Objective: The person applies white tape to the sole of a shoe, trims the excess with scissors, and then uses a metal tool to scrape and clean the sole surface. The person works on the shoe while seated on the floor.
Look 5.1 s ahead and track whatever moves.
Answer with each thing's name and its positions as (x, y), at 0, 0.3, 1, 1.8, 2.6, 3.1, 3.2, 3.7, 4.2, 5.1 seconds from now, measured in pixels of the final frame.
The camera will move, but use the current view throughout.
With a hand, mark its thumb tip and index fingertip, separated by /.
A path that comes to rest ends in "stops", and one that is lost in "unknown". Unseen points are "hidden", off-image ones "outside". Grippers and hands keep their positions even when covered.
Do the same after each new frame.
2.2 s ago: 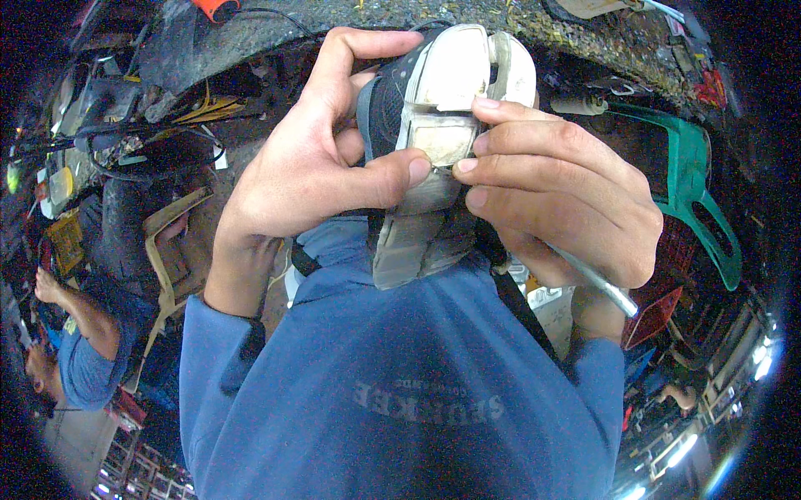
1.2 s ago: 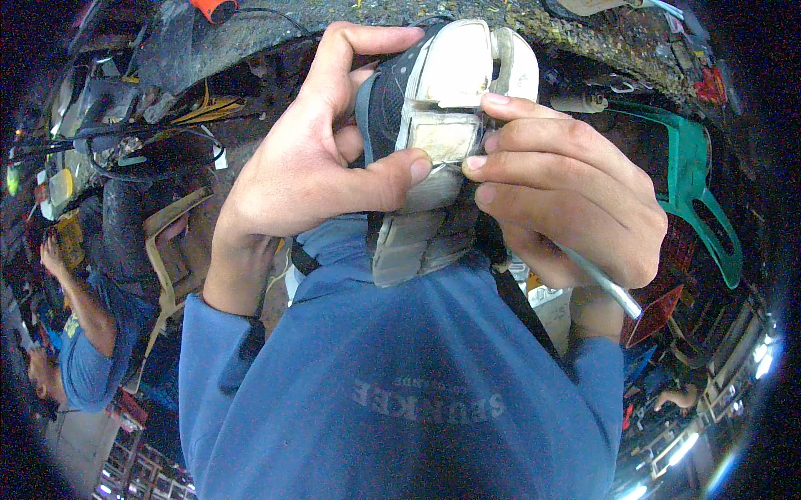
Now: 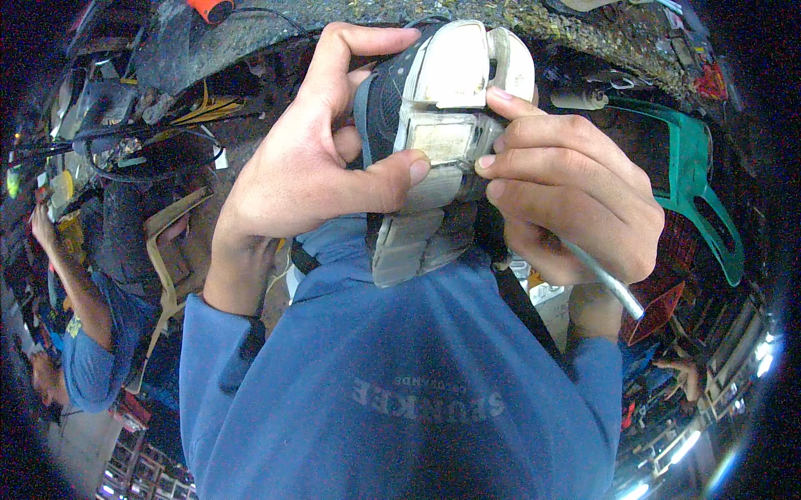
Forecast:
dark sneaker with white sole: (444, 154) (444, 152) (446, 144) (435, 136) (437, 139) (443, 143) (443, 142) (444, 142) (447, 146) (452, 147)
silver metal craft knife: (566, 245) (566, 247) (587, 240) (533, 184) (562, 180) (561, 155) (558, 156) (565, 162) (568, 184) (562, 174)
left hand: (425, 166)/(409, 41) (430, 163)/(408, 38) (445, 144)/(406, 36) (393, 66)/(387, 34) (378, 48)/(396, 39) (360, 35)/(402, 38) (360, 34)/(402, 38) (364, 34)/(405, 36) (456, 127)/(407, 41) (429, 126)/(408, 40)
right hand: (512, 183)/(506, 191) (508, 180)/(503, 187) (509, 237)/(530, 190) (464, 136)/(474, 143) (486, 111)/(495, 110) (478, 103)/(487, 97) (479, 102)/(488, 95) (491, 117)/(495, 107) (494, 122)/(500, 98) (489, 120)/(497, 122)

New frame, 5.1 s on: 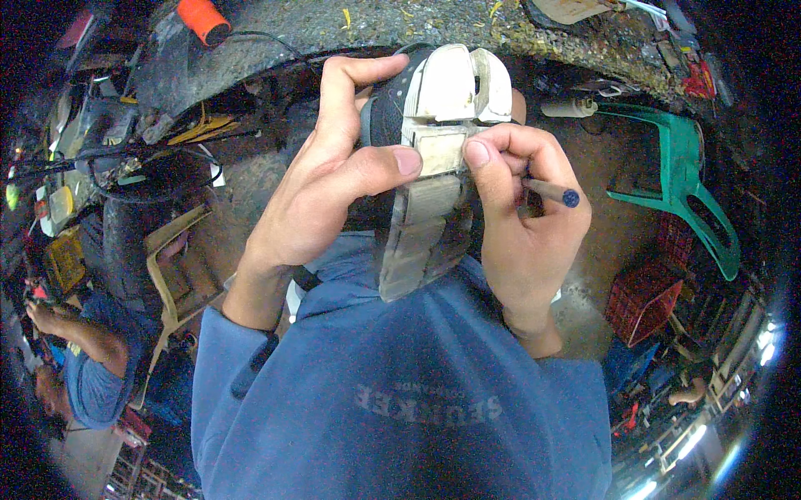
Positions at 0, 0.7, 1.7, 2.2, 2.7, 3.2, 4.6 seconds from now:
dark sneaker with white sole: (441, 170) (438, 164) (439, 164) (433, 166) (425, 167) (384, 157) (384, 161)
silver metal craft knife: (546, 190) (545, 169) (554, 165) (547, 196) (599, 225) (493, 230) (455, 249)
left hand: (418, 152)/(397, 65) (418, 147)/(395, 65) (430, 142)/(400, 61) (440, 152)/(395, 64) (434, 150)/(376, 66) (391, 140)/(307, 65) (388, 140)/(305, 73)
right hand: (475, 142)/(483, 144) (475, 136)/(475, 141) (494, 134)/(484, 137) (472, 148)/(485, 135) (676, 265)/(630, 150) (437, 195)/(477, 170) (400, 221)/(400, 193)

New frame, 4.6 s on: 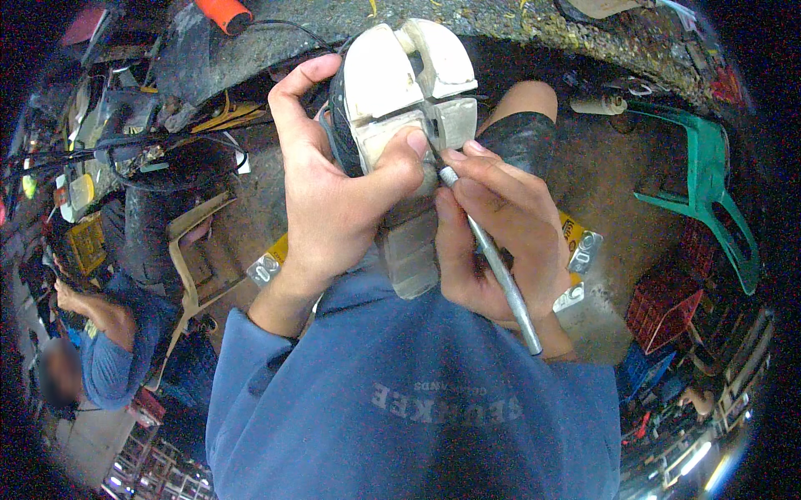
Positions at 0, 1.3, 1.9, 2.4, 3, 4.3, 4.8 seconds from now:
dark sneaker with white sole: (414, 152) (418, 157) (423, 161) (424, 152) (427, 152) (442, 157) (438, 154)
silver metal craft knife: (486, 247) (504, 256) (549, 231) (565, 212) (525, 208) (522, 130) (524, 121)
left hand: (419, 131)/(332, 61) (433, 131)/(346, 62) (440, 132)/(350, 63) (428, 129)/(347, 55) (437, 143)/(354, 51) (458, 136)/(373, 53) (449, 134)/(366, 51)
right hand: (430, 215)/(431, 186) (442, 217)/(461, 221) (472, 181)/(488, 174) (510, 185)/(520, 166) (463, 146)/(467, 137) (472, 141)/(481, 140) (470, 138)/(478, 137)

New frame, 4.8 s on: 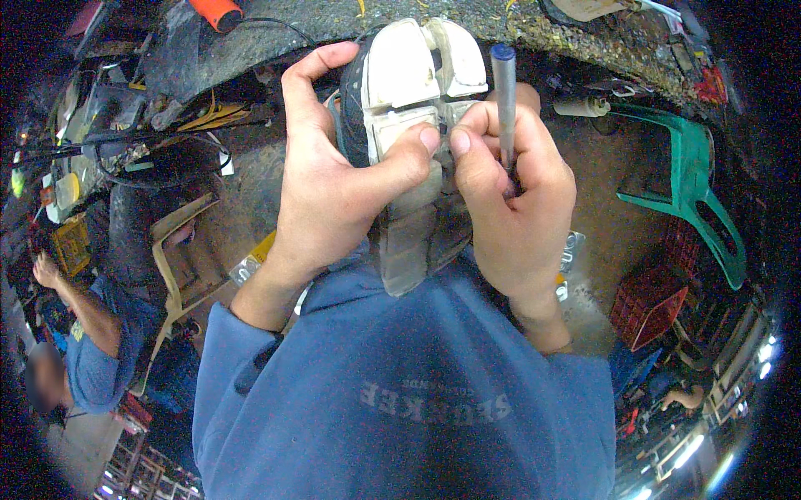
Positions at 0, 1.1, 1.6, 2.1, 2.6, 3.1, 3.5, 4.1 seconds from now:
dark sneaker with white sole: (422, 151) (408, 146) (354, 141) (340, 173) (322, 192) (322, 191) (321, 192) (326, 196)
silver metal craft knife: (507, 119) (499, 160) (440, 158) (383, 166) (358, 181) (354, 176) (338, 180) (381, 176)
left hand: (433, 131)/(354, 50) (409, 123)/(334, 47) (339, 141)/(271, 93) (310, 180)/(273, 136) (318, 202)/(267, 166) (325, 196)/(262, 165) (323, 197)/(262, 167) (319, 203)/(263, 158)
right hand: (454, 136)/(462, 135) (444, 163)/(442, 150) (403, 142)/(400, 127) (367, 179)/(367, 170) (344, 197)/(347, 189) (346, 195)/(349, 190) (333, 198)/(343, 186) (361, 187)/(360, 185)

